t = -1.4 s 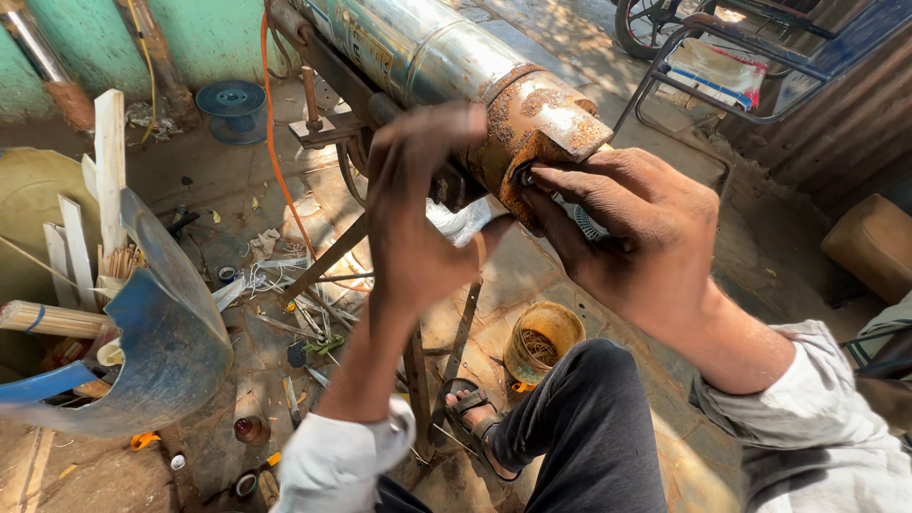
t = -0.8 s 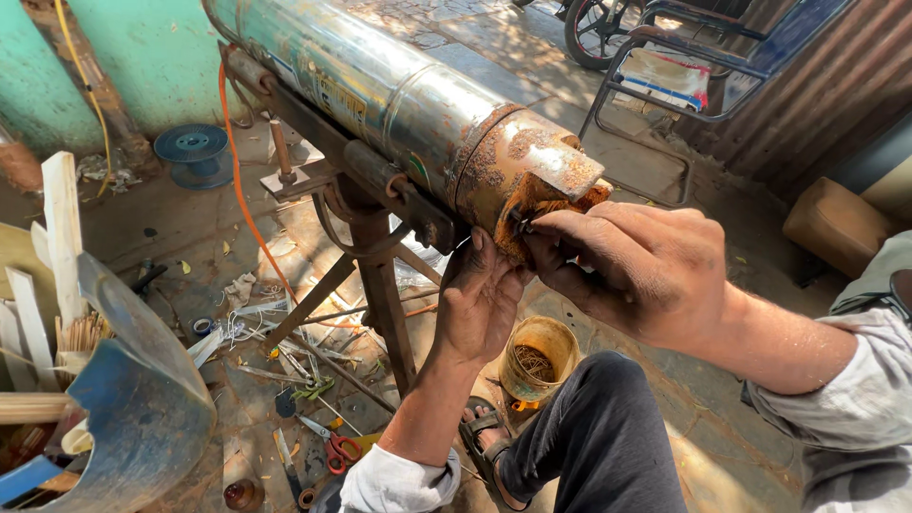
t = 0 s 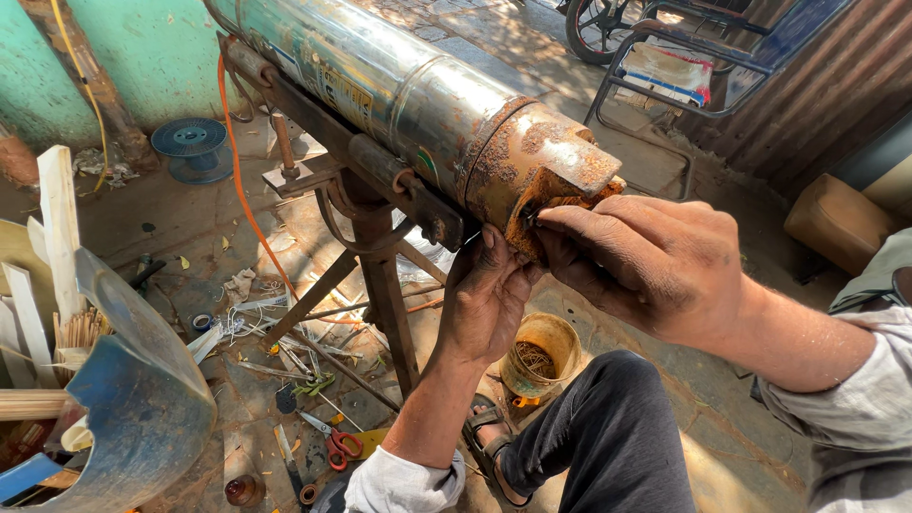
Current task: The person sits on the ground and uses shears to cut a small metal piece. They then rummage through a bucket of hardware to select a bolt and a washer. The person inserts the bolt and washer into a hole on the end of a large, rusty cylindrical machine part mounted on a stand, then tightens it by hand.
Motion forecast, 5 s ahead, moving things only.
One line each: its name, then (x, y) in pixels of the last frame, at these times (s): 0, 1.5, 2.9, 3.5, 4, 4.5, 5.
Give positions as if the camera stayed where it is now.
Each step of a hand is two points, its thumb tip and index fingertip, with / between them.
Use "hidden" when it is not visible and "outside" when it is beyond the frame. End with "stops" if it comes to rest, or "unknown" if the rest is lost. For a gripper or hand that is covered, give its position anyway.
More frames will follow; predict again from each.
left hand: (488, 238)/(520, 219) (504, 247)/(547, 207) (491, 228)/(540, 191) (485, 220)/(537, 180) (484, 223)/(537, 190) (486, 225)/(538, 192) (488, 226)/(537, 197)
right hand: (551, 259)/(550, 210) (554, 252)/(553, 205) (549, 239)/(555, 198) (554, 252)/(550, 204) (549, 261)/(551, 210) (547, 262)/(549, 212) (546, 257)/(567, 219)

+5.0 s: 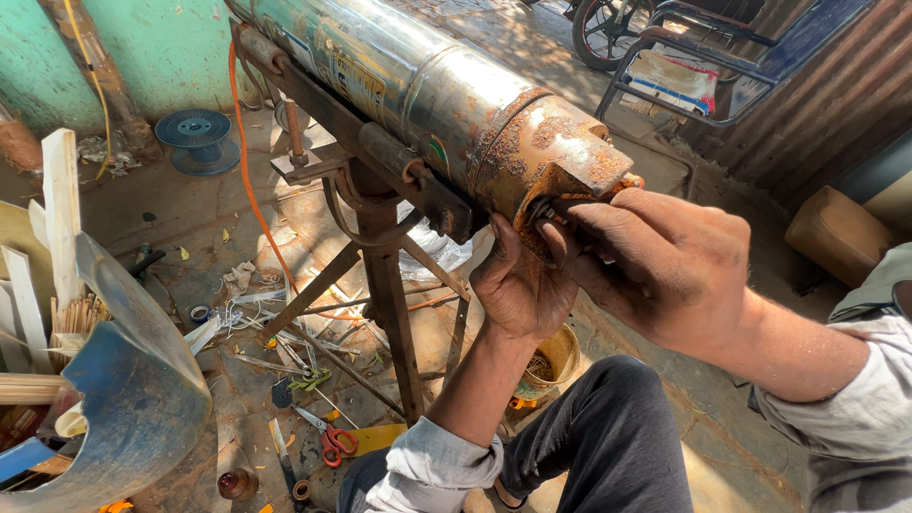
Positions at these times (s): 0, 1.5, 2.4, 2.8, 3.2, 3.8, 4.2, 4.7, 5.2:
left hand: (494, 221)/(545, 194) (493, 220)/(544, 177) (500, 222)/(547, 205) (498, 222)/(542, 182) (500, 220)/(551, 184) (503, 214)/(559, 188) (501, 215)/(567, 206) (517, 222)/(567, 197) (515, 218)/(573, 196)
right hand: (555, 251)/(578, 211) (558, 262)/(563, 210) (562, 256)/(580, 213) (576, 248)/(562, 203) (556, 252)/(558, 209) (559, 251)/(562, 203) (560, 244)/(573, 202) (568, 237)/(580, 196) (571, 235)/(574, 196)

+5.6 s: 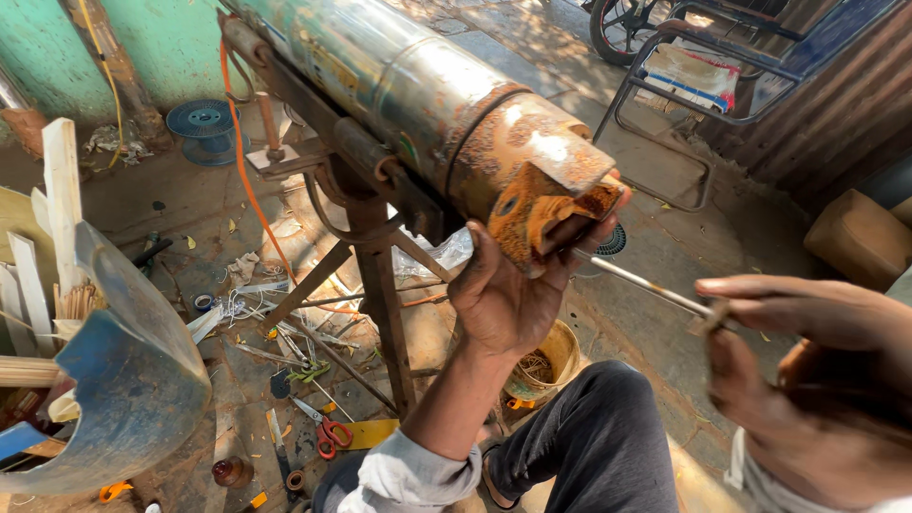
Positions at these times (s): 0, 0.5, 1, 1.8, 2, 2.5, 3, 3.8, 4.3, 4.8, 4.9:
rusty metal end cap: (533, 177) (544, 183) (555, 167) (553, 164) (551, 166) (544, 167) (543, 163) (549, 164) (526, 174) (531, 173) (535, 170)
long bolt with washer: (667, 295) (560, 290) (544, 302) (533, 309) (535, 309) (538, 309) (543, 315) (532, 314) (526, 313) stops
left hand: (475, 221)/(551, 169) (528, 222)/(551, 164) (551, 208)/(553, 154) (542, 199)/(563, 150) (541, 203)/(566, 154) (533, 211)/(568, 152) (522, 215)/(575, 159) (544, 207)/(569, 152) (519, 214)/(546, 154) (521, 208)/(543, 150) (529, 203)/(545, 151)
right hand: (693, 343)/(715, 288) (578, 291)/(580, 285) (565, 303)/(564, 294) (549, 312)/(548, 303) (550, 311)/(548, 304) (549, 311)/(547, 305) (547, 316)/(544, 307) (544, 320)/(540, 311) (535, 317)/(534, 312) stops

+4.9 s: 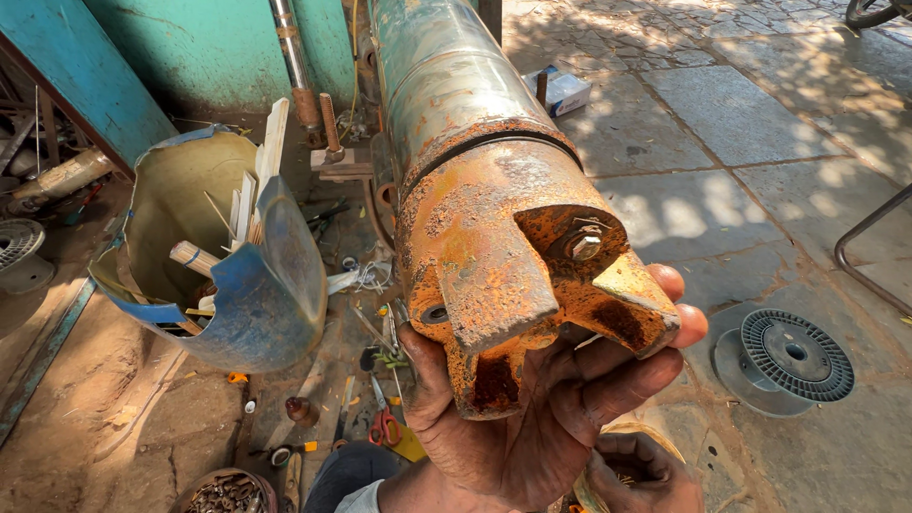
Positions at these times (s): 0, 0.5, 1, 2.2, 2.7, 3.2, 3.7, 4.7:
rusty metal end cap: (519, 268) (518, 270) (519, 264) (508, 276) (521, 267) (532, 271) (451, 311) (554, 248)
long bolt with washer: (585, 443) (584, 445) (580, 440) (581, 444) (585, 445) outside (361, 492) (403, 339)
left hand: (403, 330)/(599, 239) (386, 323)/(583, 240) (382, 313)/(580, 244) (383, 309)/(581, 244) (389, 297)/(574, 241) (396, 300)/(607, 256) (338, 323)/(532, 321) (479, 290)/(582, 293)
right hand: (592, 455)/(597, 444) (591, 455)/(597, 442) (590, 450)/(604, 440) (588, 452)/(600, 445) (591, 450)/(602, 447) outside outside (434, 395)/(407, 340)

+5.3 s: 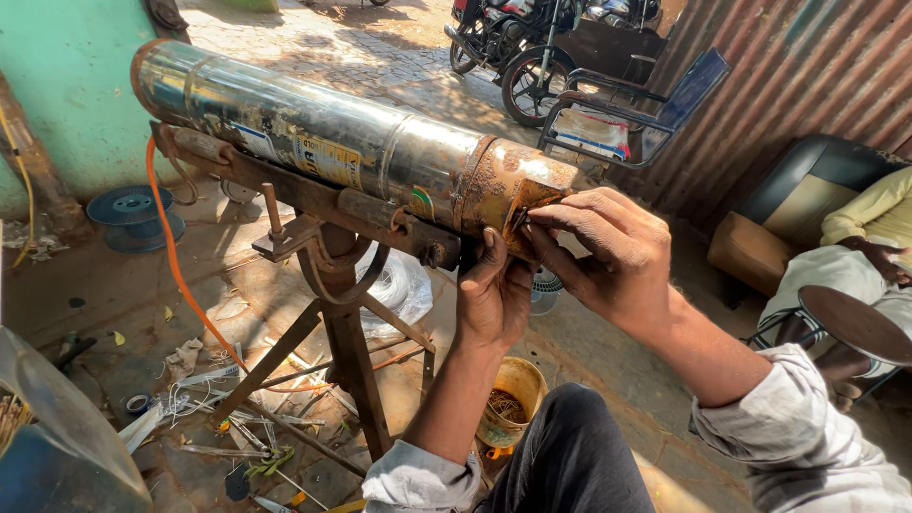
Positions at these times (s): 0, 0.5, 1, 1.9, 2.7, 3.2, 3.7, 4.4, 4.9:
rusty metal end cap: (513, 191) (505, 200) (513, 196) (538, 201) (541, 210) (545, 215) (521, 213) stops
long bolt with washer: (520, 217) (508, 232) (519, 227) (542, 226) (553, 245) (533, 242) (525, 240) (519, 241) (517, 241)
left hand: (488, 231)/(520, 216) (479, 243)/(508, 215) (486, 240)/(522, 217) (527, 248)/(540, 223) (521, 263)/(534, 235) (512, 260)/(523, 239) (496, 263)/(505, 245) stops
right hand: (535, 236)/(538, 208) (524, 256)/(524, 226) (536, 241)/(538, 215) (558, 237)/(560, 214) (576, 247)/(572, 223) (545, 255)/(552, 225) (542, 257)/(542, 234) (529, 251)/(543, 235) (527, 257)/(532, 235)

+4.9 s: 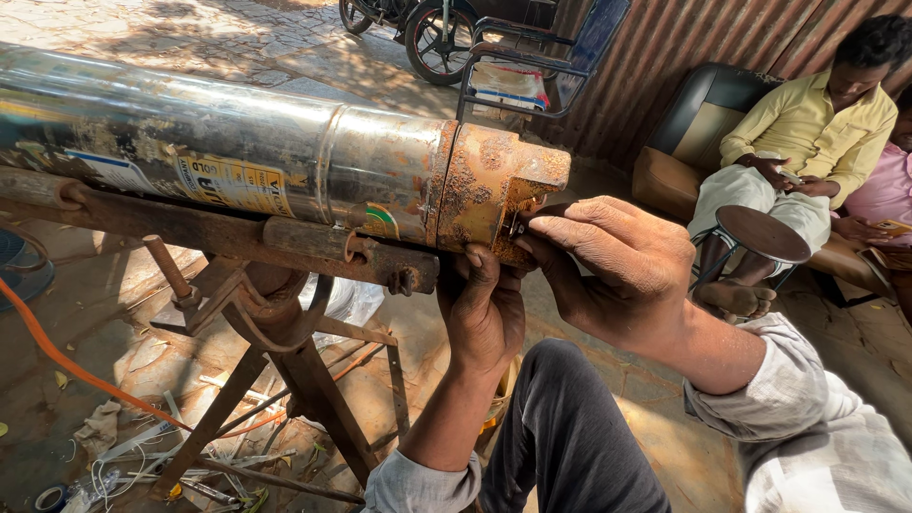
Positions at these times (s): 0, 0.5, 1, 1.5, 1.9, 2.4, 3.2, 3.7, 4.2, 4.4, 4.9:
left hand: (480, 253)/(486, 232) (478, 251)/(485, 231) (478, 249)/(483, 240) (481, 252)/(486, 217) (483, 254)/(490, 221) (475, 257)/(488, 220) (479, 253)/(488, 227) (475, 251)/(487, 224) (477, 252)/(488, 214) stops

